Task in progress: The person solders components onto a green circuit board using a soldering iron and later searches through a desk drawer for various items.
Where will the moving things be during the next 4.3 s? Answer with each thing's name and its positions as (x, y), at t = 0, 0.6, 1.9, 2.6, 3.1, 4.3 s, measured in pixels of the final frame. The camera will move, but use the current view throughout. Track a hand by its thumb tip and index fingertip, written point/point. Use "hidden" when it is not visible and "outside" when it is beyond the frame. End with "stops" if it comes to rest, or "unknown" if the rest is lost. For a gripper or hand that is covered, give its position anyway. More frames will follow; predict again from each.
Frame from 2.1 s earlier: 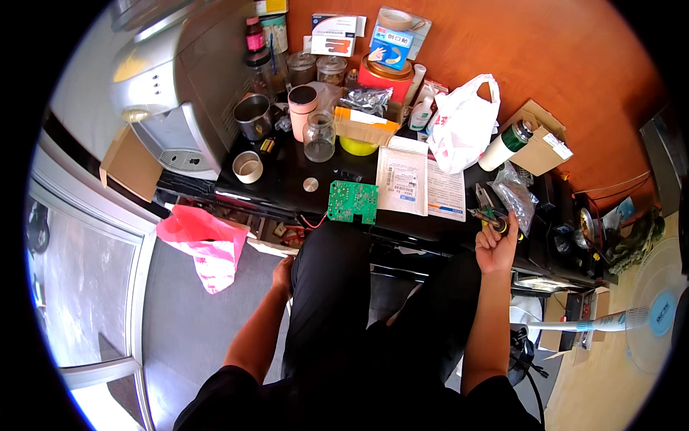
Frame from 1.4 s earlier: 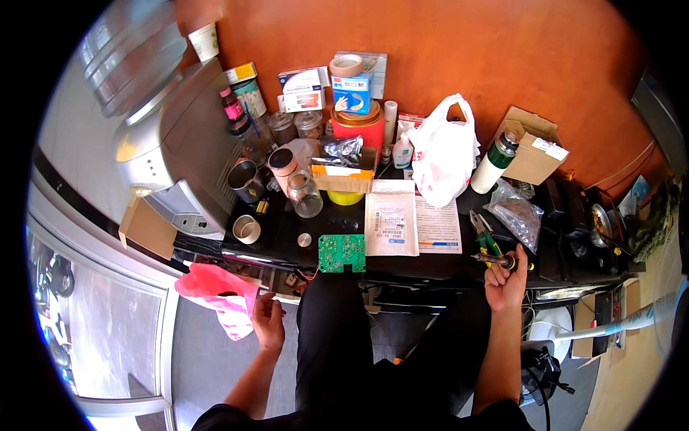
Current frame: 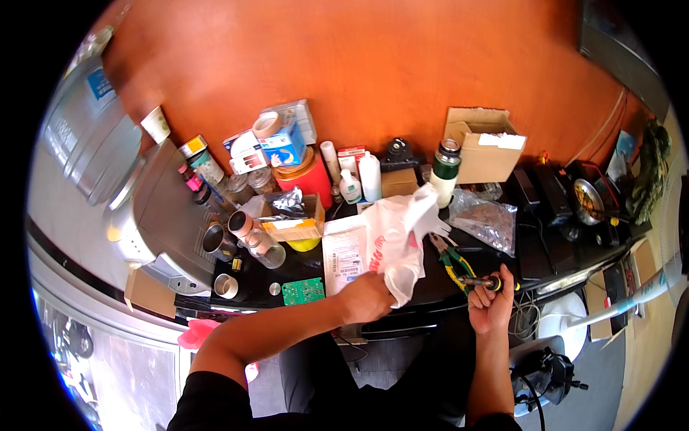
white plastic bag with red print: (398, 239) (409, 243) (408, 241) (404, 233) (381, 196) (391, 193)
left hand: (385, 307)/(390, 299) (398, 310)/(398, 308) (408, 304)/(403, 305) (403, 290)/(404, 285) (358, 185)/(360, 183) (304, 256)/(297, 235)

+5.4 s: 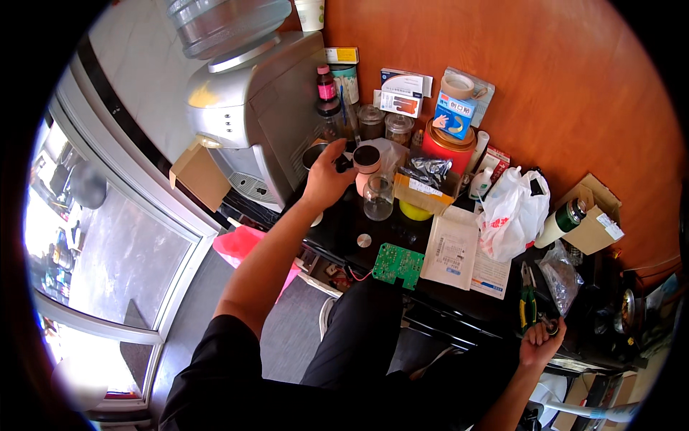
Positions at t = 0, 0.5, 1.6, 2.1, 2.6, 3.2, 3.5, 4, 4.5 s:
black and yellow soldering iron: (550, 324) (545, 327) (554, 327) (503, 335) (499, 321) (488, 327) (484, 329) (479, 332) (478, 332)
clear plastic bag of small parts: (560, 276) (560, 276) (560, 276) (560, 276) (560, 276) (560, 276) (557, 273) (575, 283) (575, 283)
left hand: (352, 169)/(342, 141) (370, 171)/(370, 138) (308, 166)/(308, 153) (497, 360)/(508, 337) (506, 334)/(511, 331) (497, 342)/(504, 336) (494, 346)/(501, 338) (489, 349)/(498, 340) (488, 349)/(496, 338)
right hand: (563, 319)/(555, 324) (561, 321)/(553, 325) (571, 334)/(561, 329) (523, 344)/(505, 337) (507, 361)/(494, 353) (581, 259)/(580, 255) (562, 242)/(572, 237) (543, 231)/(561, 234) (533, 226)/(550, 233)

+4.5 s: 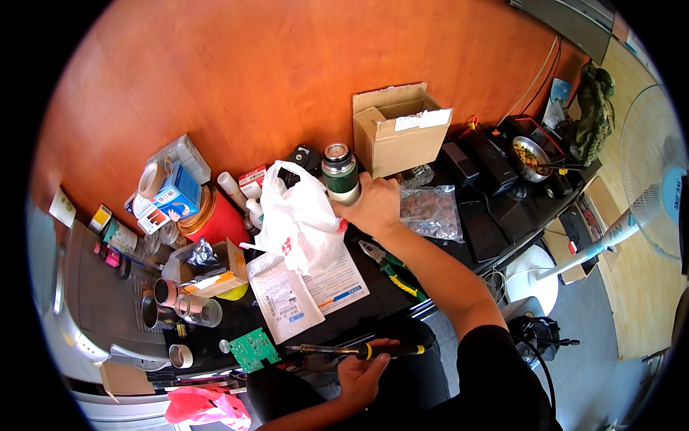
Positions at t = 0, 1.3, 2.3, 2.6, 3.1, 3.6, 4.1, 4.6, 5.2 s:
black and yellow soldering iron: (361, 351) (365, 348) (364, 348) (366, 348) (365, 327) (401, 315) (424, 276) (371, 286) (365, 308)
clear plastic bag of small parts: (430, 211) (413, 222) stops
left hand: (386, 356)/(388, 340) (390, 354)/(392, 339) (389, 353)/(392, 339) (390, 355)/(392, 340) (383, 334)/(382, 322) (387, 366)/(374, 343) (240, 361)/(217, 338) (231, 350)/(218, 336) (389, 332)/(390, 311)
right hand: (339, 202)/(364, 189) (419, 209)/(415, 201) (418, 181)/(410, 172) (424, 173)/(414, 164) (407, 315)/(398, 301) (413, 322)/(407, 310) (430, 293)/(425, 275) (393, 297)/(389, 274) (393, 317)/(387, 304)

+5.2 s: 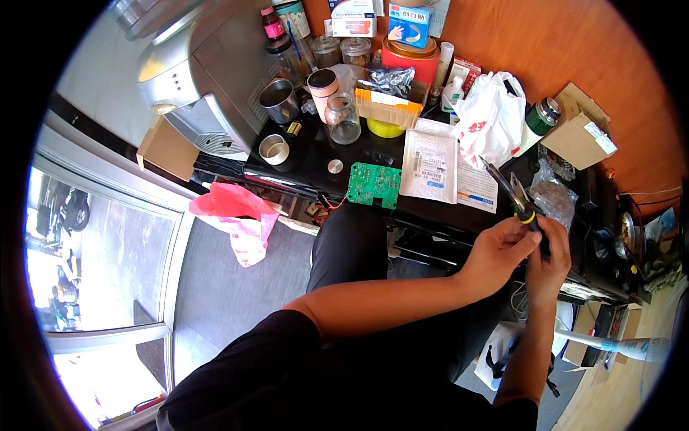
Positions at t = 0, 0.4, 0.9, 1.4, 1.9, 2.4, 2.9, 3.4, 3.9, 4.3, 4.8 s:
black and yellow soldering iron: (523, 211) (510, 223) (520, 234) (503, 236) (507, 231) (497, 232) (496, 232) (505, 233) (514, 232) (523, 243) (500, 249)
green circuit board: (374, 184) (374, 184) (374, 184) (374, 184) (374, 184) (374, 184) (376, 186) (375, 188) (380, 199) (392, 253) (388, 250)
left hand: (534, 238)/(539, 226) (521, 238)/(522, 249) (526, 258)/(522, 256) (501, 277)/(501, 248) (324, 196)/(313, 177) (348, 181)/(341, 156) (371, 190)/(367, 163) (379, 195)/(389, 175) (387, 200)/(393, 177) (396, 242)/(400, 231) (392, 239)/(399, 234)
right hand: (531, 235)/(540, 220) (507, 291)/(507, 289) (548, 252)/(523, 224) (531, 239)/(511, 229) (536, 233)/(518, 227) (521, 229)/(506, 226) (522, 231)/(507, 225) (532, 233)/(515, 228) (540, 233)/(522, 227) (556, 231)/(535, 232) (522, 228)/(511, 237)

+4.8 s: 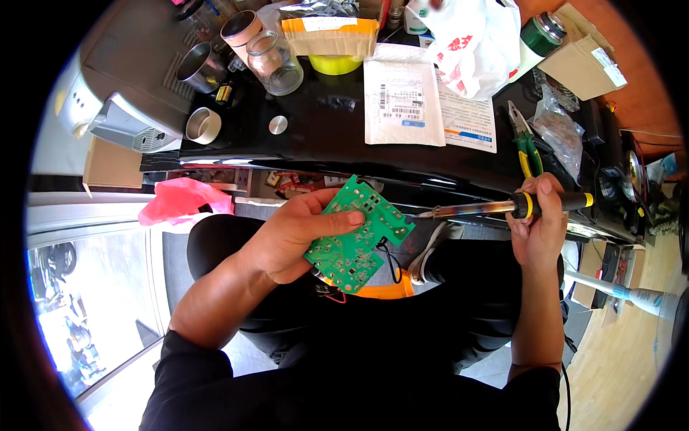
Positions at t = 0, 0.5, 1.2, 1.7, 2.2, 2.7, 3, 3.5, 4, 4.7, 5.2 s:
right hand: (544, 177)/(529, 189) (533, 180)/(525, 190) (534, 183)/(525, 194) (535, 186)/(528, 194) (532, 185)/(525, 194) (530, 177)/(521, 189) (532, 178)/(523, 189) (540, 177)/(527, 188) (540, 179)/(527, 188) stops

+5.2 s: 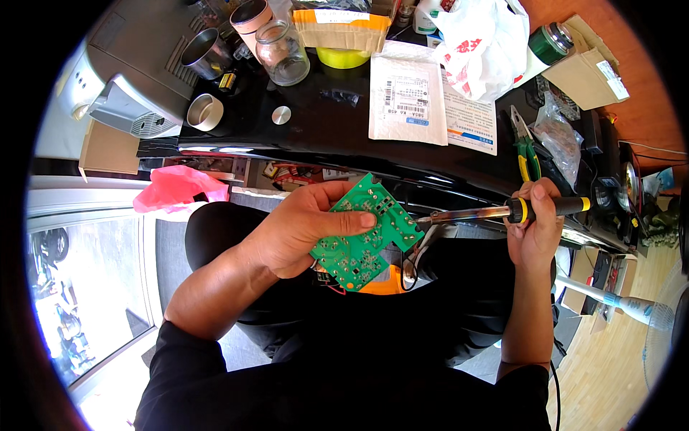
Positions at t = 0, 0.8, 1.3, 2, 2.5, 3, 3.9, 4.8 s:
black and yellow soldering iron: (510, 211) (510, 212) (511, 212) (511, 213) (511, 209) (501, 202) (495, 207) (499, 209)
green circuit board: (365, 234) (365, 234) (366, 234) (365, 233) (366, 235) (372, 248) (374, 256) (377, 254)
left hand: (372, 218)/(383, 201) (373, 218)/(384, 200) (374, 219)/(383, 199) (372, 217)/(382, 200) (376, 220)/(384, 202) (383, 237)/(393, 216) (385, 250)/(394, 217) (385, 253)/(389, 212)
right hand: (537, 187)/(529, 194) (536, 189)/(528, 196) (539, 190)/(530, 196) (538, 190)/(529, 197) (541, 186)/(530, 191) (530, 182)/(520, 187) (521, 184)/(516, 191) (525, 185)/(518, 194)

